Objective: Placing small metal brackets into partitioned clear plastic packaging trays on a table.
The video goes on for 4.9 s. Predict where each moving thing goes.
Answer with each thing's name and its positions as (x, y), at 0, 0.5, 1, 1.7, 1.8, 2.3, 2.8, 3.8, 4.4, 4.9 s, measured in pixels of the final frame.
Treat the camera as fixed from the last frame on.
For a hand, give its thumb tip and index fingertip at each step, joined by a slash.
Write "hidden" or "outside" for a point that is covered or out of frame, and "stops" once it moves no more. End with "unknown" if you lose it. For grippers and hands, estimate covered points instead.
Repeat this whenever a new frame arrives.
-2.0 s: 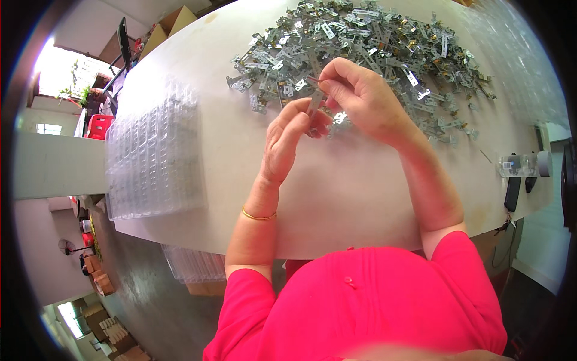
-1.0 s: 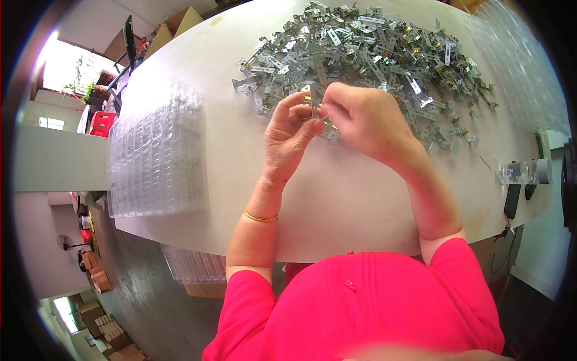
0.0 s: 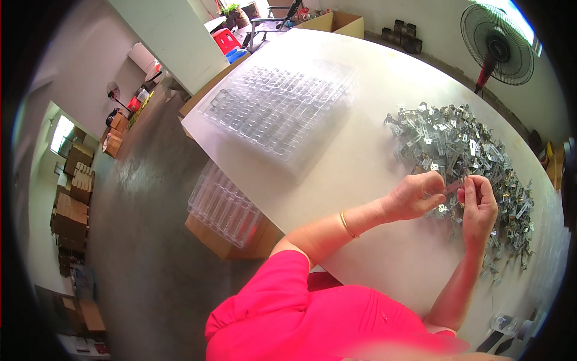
small metal bracket: (448, 189) (382, 95) (235, 70) (249, 65) (251, 65) hidden hidden hidden hidden hidden
small metal bracket: hidden hidden hidden hidden hidden hidden hidden (456, 208) (410, 193) (396, 205)
thin metal pin tool: (463, 182) (387, 211) (311, 232) (313, 236) (312, 235) (305, 235) (301, 236) (313, 252) (310, 253) (309, 256)
left hand: (441, 199)/(439, 190) (370, 112)/(370, 108) (235, 63)/(232, 66) (243, 67)/(238, 66) (243, 67)/(238, 66) (252, 43)/(242, 49) (302, 341)/(277, 338) (435, 200)/(424, 204) (404, 176)/(401, 171) (386, 190)/(384, 183)
right hand: (468, 180)/(465, 181) (419, 190)/(418, 187) (321, 234)/(320, 233) (323, 241)/(322, 236) (323, 241)/(321, 235) (315, 242)/(315, 238) (313, 241)/(314, 240) (321, 256)/(326, 255) (318, 264)/(319, 254) (317, 264)/(321, 259)

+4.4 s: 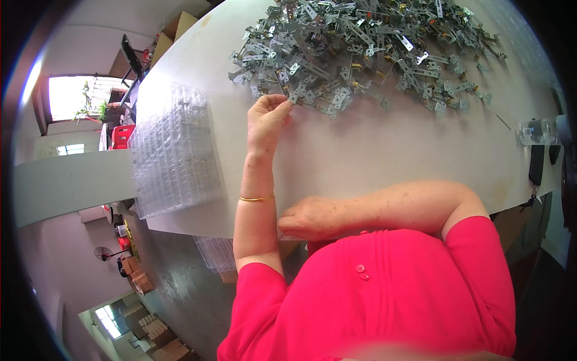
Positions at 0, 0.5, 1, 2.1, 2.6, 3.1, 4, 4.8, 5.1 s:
small metal bracket: (313, 105) (308, 130) (315, 133) (303, 117) (297, 108) (295, 104) (322, 110) (290, 102) (288, 108)
thin metal pin tool: (280, 236) (281, 240) (283, 244) (274, 113) (285, 80) (287, 93) hidden (291, 92) (295, 92)
left hand: (289, 101)/(285, 98) (283, 130)/(279, 126) (308, 139)/(308, 126) (304, 109)/(315, 102) (294, 104)/(298, 92) (299, 107)/(298, 95) (320, 116)/(309, 97) (291, 109)/(291, 96) (296, 111)/(288, 94)
right hand: (296, 237)/(289, 230) (294, 239)/(293, 231) (294, 240)/(298, 234) (284, 116)/(281, 116) (296, 79)/(298, 78) (300, 95)/(307, 95) (299, 90)/(298, 85) (302, 93)/(310, 94) (304, 92)/(313, 91)

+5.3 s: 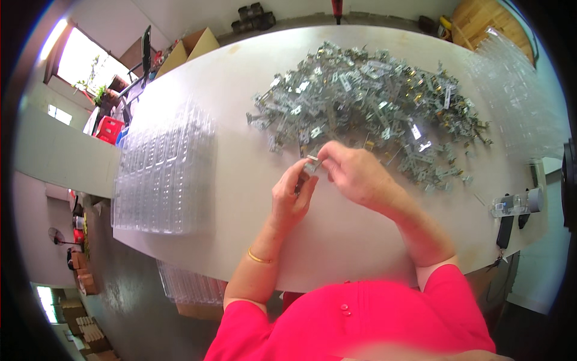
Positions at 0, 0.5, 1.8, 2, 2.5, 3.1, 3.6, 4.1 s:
small metal bracket: (307, 173) (318, 185) (295, 160) (296, 173) (302, 179) (302, 186) (298, 177) (294, 176)
thin metal pin tool: (313, 158) (327, 177) hidden hidden (308, 165) (303, 168) (313, 153) (308, 159)
left hand: (313, 177)/(309, 159) (327, 190)/(315, 174) (282, 165)/(293, 145) (275, 163)/(296, 163) (293, 165)/(306, 176) (307, 172)/(313, 180) (286, 164)/(299, 178) (279, 162)/(296, 177)
right hand: (327, 162)/(326, 158) (328, 167)/(331, 170) (322, 148)/(322, 155) (324, 165)/(328, 169) (317, 167)/(320, 167) (319, 171)/(320, 169) (324, 153)/(327, 153) (321, 163)/(322, 163)

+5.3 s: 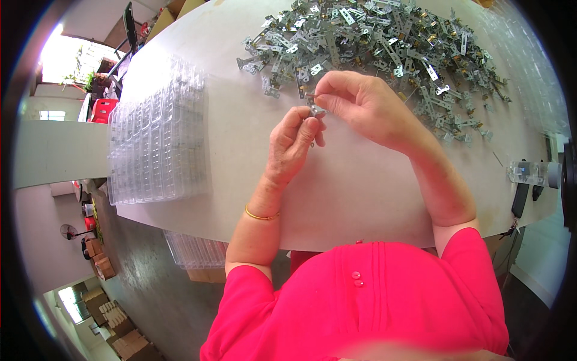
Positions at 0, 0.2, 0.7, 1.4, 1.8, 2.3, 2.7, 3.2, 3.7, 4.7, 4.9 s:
small metal bracket: (315, 117) (317, 118) (312, 105) (309, 110) (316, 105) (339, 106) (333, 91) (126, 109) (109, 166) hidden hidden
thin metal pin tool: (311, 97) (316, 95) (321, 74) (318, 97) (325, 97) (331, 79) (331, 67) (288, 161) (288, 172) (285, 176) (277, 179)
left hand: (316, 122)/(321, 114) (313, 119)/(323, 109) (319, 120)/(326, 108) (317, 117)/(311, 101) (316, 115)/(311, 99) (333, 121)/(334, 105) (327, 111)/(317, 100) (138, 131)/(136, 127) (112, 173)/(111, 174) (116, 176)/(115, 176) (108, 152)/(107, 151)
right hand: (327, 94)/(324, 97) (328, 98)/(327, 102) (335, 77)/(335, 79) (330, 104)/(333, 101) (336, 103)/(337, 101) (339, 80)/(338, 86) (339, 72)/(333, 73) (299, 164)/(298, 161) (300, 171)/(298, 169) (298, 176)/(294, 173) (292, 176)/(289, 173)

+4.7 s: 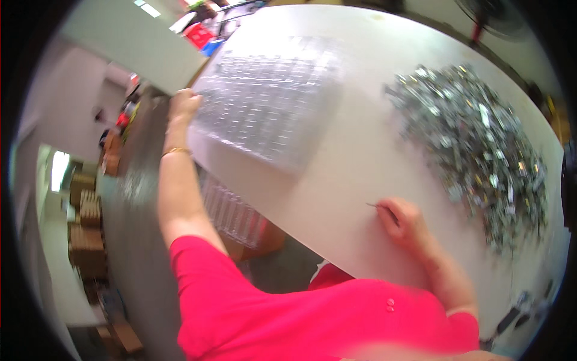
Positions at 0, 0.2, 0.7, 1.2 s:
thin metal pin tool: (371, 205) (365, 203) (360, 212) (355, 211)
left hand: (197, 98)/(195, 98) (216, 72)/(213, 71) (392, 118)/(388, 110) (401, 97)/(407, 87)
right hand: (382, 211)/(381, 207) (377, 208)/(377, 204) (372, 217)/(373, 215) (368, 217)/(368, 213)

